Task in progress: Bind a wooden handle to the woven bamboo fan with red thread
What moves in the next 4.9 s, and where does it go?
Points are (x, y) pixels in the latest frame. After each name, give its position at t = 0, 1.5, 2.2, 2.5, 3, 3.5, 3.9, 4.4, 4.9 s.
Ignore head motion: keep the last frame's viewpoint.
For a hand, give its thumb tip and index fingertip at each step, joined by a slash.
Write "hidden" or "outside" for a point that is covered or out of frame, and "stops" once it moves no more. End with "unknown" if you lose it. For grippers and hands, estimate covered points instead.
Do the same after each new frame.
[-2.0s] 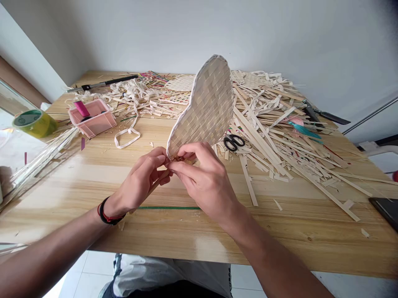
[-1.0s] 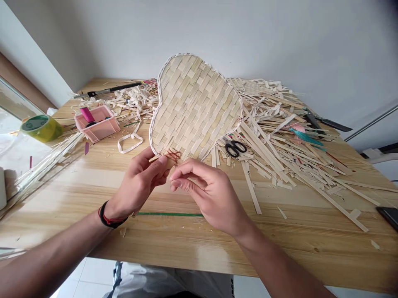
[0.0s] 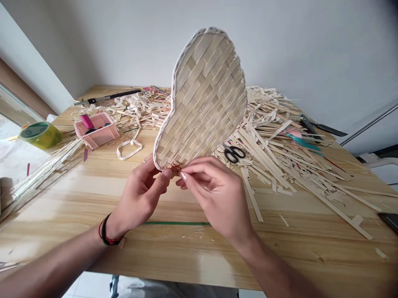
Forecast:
woven bamboo fan with wooden handle: (204, 103) (214, 99) (209, 101) (206, 102) (197, 101) (187, 109) (189, 113) (189, 112) (194, 110)
left hand: (175, 169)/(177, 175) (175, 172)/(178, 177) (176, 170)/(182, 170) (176, 171)/(180, 171) (176, 169)/(175, 172) (172, 165)/(168, 171) (173, 166)/(168, 173) (170, 165)/(167, 173) (173, 168)/(168, 177)
right hand: (182, 173)/(179, 176) (189, 170)/(182, 171) (189, 170)/(180, 170) (190, 167)/(181, 168) (189, 169)/(177, 167) (191, 170)/(175, 165) (191, 168)/(180, 169) (194, 165)/(182, 168) (197, 165)/(182, 168)

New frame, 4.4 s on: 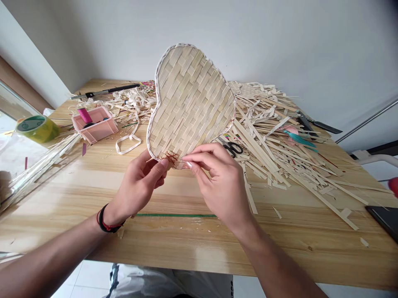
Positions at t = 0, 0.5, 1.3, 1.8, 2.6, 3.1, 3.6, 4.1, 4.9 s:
woven bamboo fan with wooden handle: (188, 105) (193, 104) (202, 109) (201, 108) (200, 107) (200, 107) (201, 109) (201, 110) (209, 115)
left hand: (170, 159)/(167, 166) (172, 161)/(167, 170) (176, 164)/(171, 172) (174, 163)/(170, 172) (173, 164)/(172, 172) (173, 163)/(170, 172) (170, 165)/(168, 173) (168, 162)/(170, 171) (174, 178)/(181, 176)
right hand: (193, 159)/(181, 162) (196, 159)/(181, 161) (196, 160)/(182, 166) (196, 159)/(183, 163) (196, 158)/(186, 160) (195, 159)/(185, 164) (192, 160)/(181, 167) (192, 161)/(181, 168) (183, 166)/(174, 171)

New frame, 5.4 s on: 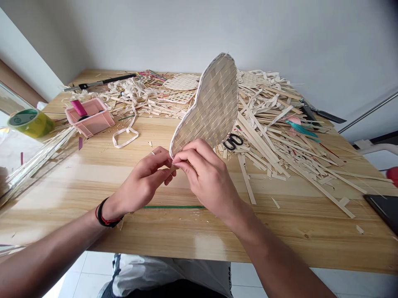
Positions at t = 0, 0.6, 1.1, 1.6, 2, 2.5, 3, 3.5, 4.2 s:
woven bamboo fan with wooden handle: (210, 110) (201, 104) (199, 101) (194, 92) (197, 89) (208, 100) (215, 92) (198, 90) (220, 112)
red thread with needle: (174, 161) (176, 154) (176, 154) (173, 151) (174, 151) (179, 155) (174, 156) (170, 153) (178, 162)
left hand: (175, 168)/(176, 177) (181, 163)/(179, 164) (179, 160)/(176, 164) (175, 156)/(174, 159) (178, 156)/(174, 161) (178, 159)/(178, 163) (180, 162)/(178, 167) (180, 157)/(174, 164) (183, 167)/(180, 175)
right hand: (182, 158)/(174, 167) (183, 162)/(184, 168) (181, 154)/(195, 151) (179, 154)/(191, 156) (182, 153)/(192, 157) (206, 137)/(214, 139) (197, 146)/(205, 146) (178, 160)/(181, 161) (190, 152)/(191, 159)

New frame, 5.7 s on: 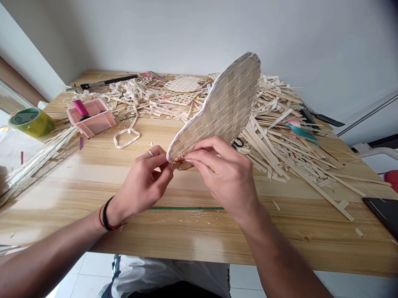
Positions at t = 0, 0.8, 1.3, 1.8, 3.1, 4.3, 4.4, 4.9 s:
woven bamboo fan with wooden handle: (221, 112) (274, 107) (274, 120) (219, 89) (197, 100) (187, 114) (186, 118) (184, 116)
red thread with needle: (180, 161) (184, 151) (185, 153) (182, 154) (176, 154) (168, 155) stops
left hand: (179, 164)/(180, 174) (171, 163)/(183, 156) (174, 167)/(180, 163) (180, 163)/(179, 164) (175, 156)/(176, 164) (169, 154)/(170, 162) (169, 155)/(170, 164) (163, 155)/(168, 167)
right hand: (193, 154)/(184, 161) (204, 147)/(200, 142) (223, 139)/(212, 135) (195, 146)/(195, 143) (188, 156)/(173, 149) (182, 162)/(164, 154) (181, 163)/(164, 155) (175, 165)/(163, 165)

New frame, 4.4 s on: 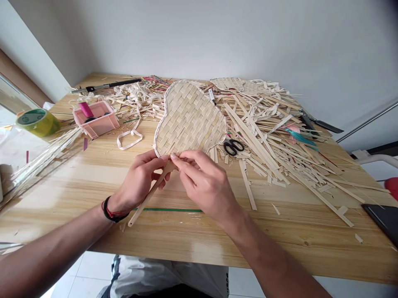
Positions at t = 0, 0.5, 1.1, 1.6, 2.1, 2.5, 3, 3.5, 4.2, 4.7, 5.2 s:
woven bamboo fan with wooden handle: (189, 122) (187, 120) (207, 137) (199, 124) (200, 127) (200, 124) (198, 123) (200, 123) (196, 135) (197, 148) (195, 153)
red thread with needle: (171, 157) (172, 158) (172, 162) (173, 165) (179, 168) (179, 167) (178, 166) (179, 165) (177, 165) (182, 176) (180, 180)
left hand: (171, 157)/(173, 166) (166, 157)/(170, 168) (176, 165)/(171, 181) (174, 165)/(163, 180) (178, 162)/(169, 179) (178, 161)/(167, 178) (179, 168)/(174, 176) (184, 168)/(181, 172) (183, 168)/(173, 155) (181, 176)/(179, 172) (180, 176)/(178, 180)
right hand: (183, 165)/(167, 157) (177, 167)/(166, 166) (175, 172)/(167, 182) (173, 177)/(169, 185) (199, 150)/(199, 157) (198, 150)/(198, 156) (195, 150)/(196, 153) (199, 147)/(200, 153) (192, 150)/(194, 158) (180, 159)/(184, 164) (184, 163)/(183, 167)

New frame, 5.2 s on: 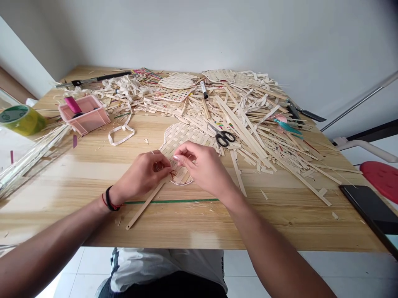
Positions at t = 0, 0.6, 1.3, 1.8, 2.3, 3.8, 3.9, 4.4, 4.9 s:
right hand: (177, 156)/(176, 160) (173, 160)/(173, 164) (169, 162)/(173, 162) (173, 165)/(176, 154) (175, 163)/(177, 154) (176, 163)/(179, 164) (176, 164)/(179, 164) (173, 165)/(179, 165) (175, 167)/(178, 167)

